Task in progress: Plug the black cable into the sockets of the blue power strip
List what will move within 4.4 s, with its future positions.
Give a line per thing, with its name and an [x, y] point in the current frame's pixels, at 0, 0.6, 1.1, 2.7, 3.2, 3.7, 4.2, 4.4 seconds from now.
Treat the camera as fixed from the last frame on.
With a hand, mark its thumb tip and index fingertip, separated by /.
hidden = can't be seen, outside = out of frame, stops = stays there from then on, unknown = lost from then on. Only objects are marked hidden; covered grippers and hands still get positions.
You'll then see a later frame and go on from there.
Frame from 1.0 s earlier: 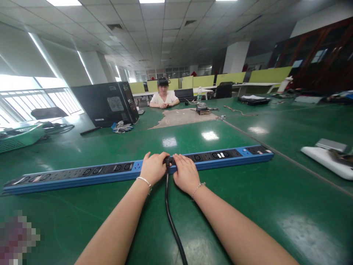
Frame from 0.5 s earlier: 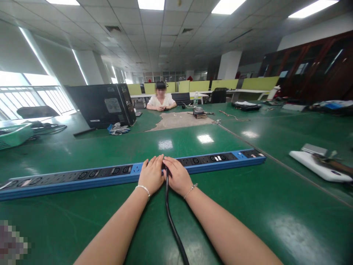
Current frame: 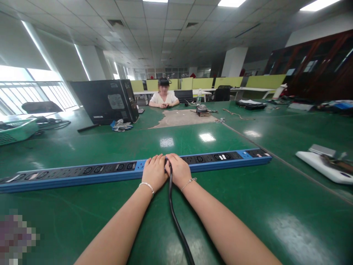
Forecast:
black power cable with plug: [171, 206] [172, 205] [203, 199] hidden [264, 208] [261, 209] [276, 208] [283, 208]
left hand: [165, 167]/[166, 158] [167, 168]/[166, 158] [175, 172]/[166, 157] stops
right hand: [168, 162]/[164, 158] [169, 159]/[168, 157] [198, 143]/[195, 141] unknown

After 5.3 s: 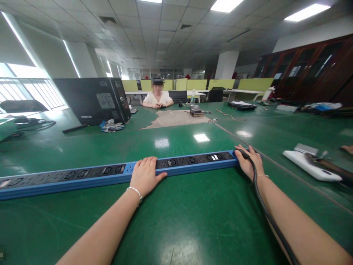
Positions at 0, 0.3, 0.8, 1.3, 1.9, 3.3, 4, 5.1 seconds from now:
black power cable with plug: [260, 200] [260, 201] [260, 199] [262, 203] [258, 202] [229, 202] [220, 203] [206, 206]
right hand: [235, 151]/[234, 148] [236, 151]/[234, 148] [236, 151]/[235, 149] [237, 150]/[234, 149] [231, 149]/[228, 147] [206, 152]/[204, 148] [200, 155]/[200, 151] [184, 154]/[184, 147]

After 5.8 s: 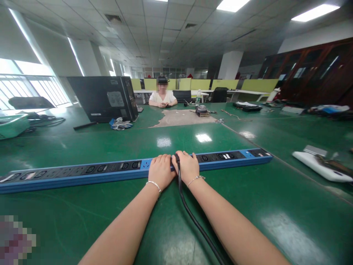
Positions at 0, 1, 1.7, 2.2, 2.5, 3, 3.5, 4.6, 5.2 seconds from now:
black power cable with plug: [184, 202] [181, 205] [177, 200] [129, 207] [134, 210] [137, 213] [139, 219] [103, 228] [104, 236]
left hand: [173, 166]/[172, 157] [177, 163]/[182, 156] [177, 152]/[176, 144] [143, 156]/[142, 150] [147, 163]/[147, 156] [150, 166]/[150, 158] [151, 165]/[150, 158] [112, 164]/[111, 156] [116, 167]/[116, 159]
right hand: [174, 156]/[175, 156] [188, 173]/[180, 158] stops

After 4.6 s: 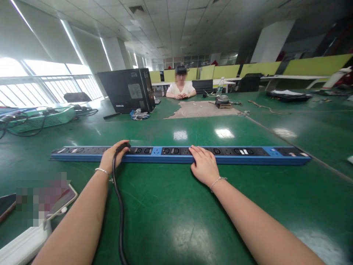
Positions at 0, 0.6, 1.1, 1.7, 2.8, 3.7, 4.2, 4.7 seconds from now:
black power cable with plug: [120, 197] [120, 203] [123, 207] hidden [147, 206] [146, 209] [158, 205] [177, 208]
left hand: [128, 148]/[128, 142] [131, 151]/[131, 144] [123, 141]/[123, 142] unknown
right hand: [196, 162]/[189, 149] [195, 162]/[190, 149] [195, 161]/[189, 149] [195, 162]/[189, 149] [194, 164]/[189, 149] [205, 162]/[203, 147] [197, 161]/[204, 147] [197, 161]/[204, 147]

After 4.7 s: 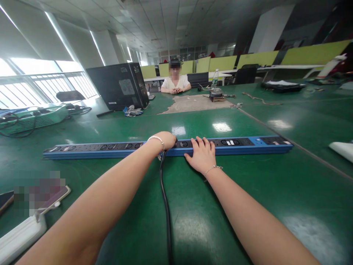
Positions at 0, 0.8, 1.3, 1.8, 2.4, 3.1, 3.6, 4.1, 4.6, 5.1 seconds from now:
black power cable with plug: [165, 197] [172, 198] [175, 203] [176, 200] [177, 188] [177, 171] [237, 187] [239, 188] [235, 192] [243, 197]
left hand: [175, 144]/[171, 147] [175, 146]/[174, 147] [179, 148]/[177, 146] [163, 137]/[161, 142] [169, 150]/[165, 140] stops
right hand: [186, 153]/[193, 139] [186, 154]/[192, 139] [187, 153]/[192, 140] [187, 144]/[184, 145] unknown

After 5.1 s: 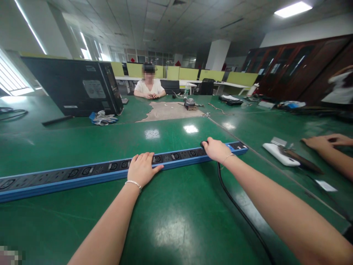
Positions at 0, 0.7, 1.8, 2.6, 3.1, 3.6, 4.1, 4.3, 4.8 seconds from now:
black power cable with plug: [229, 196] [254, 190] [253, 195] [263, 191] [260, 194] [262, 197] [264, 188] [257, 194] [252, 192]
right hand: [204, 141]/[208, 144] [225, 143]/[229, 148] [222, 145]/[226, 148] [234, 140]/[236, 144] [229, 144]/[233, 148] [229, 144]/[233, 148] [242, 133]/[242, 139] [228, 141]/[230, 147] [224, 144]/[228, 148]

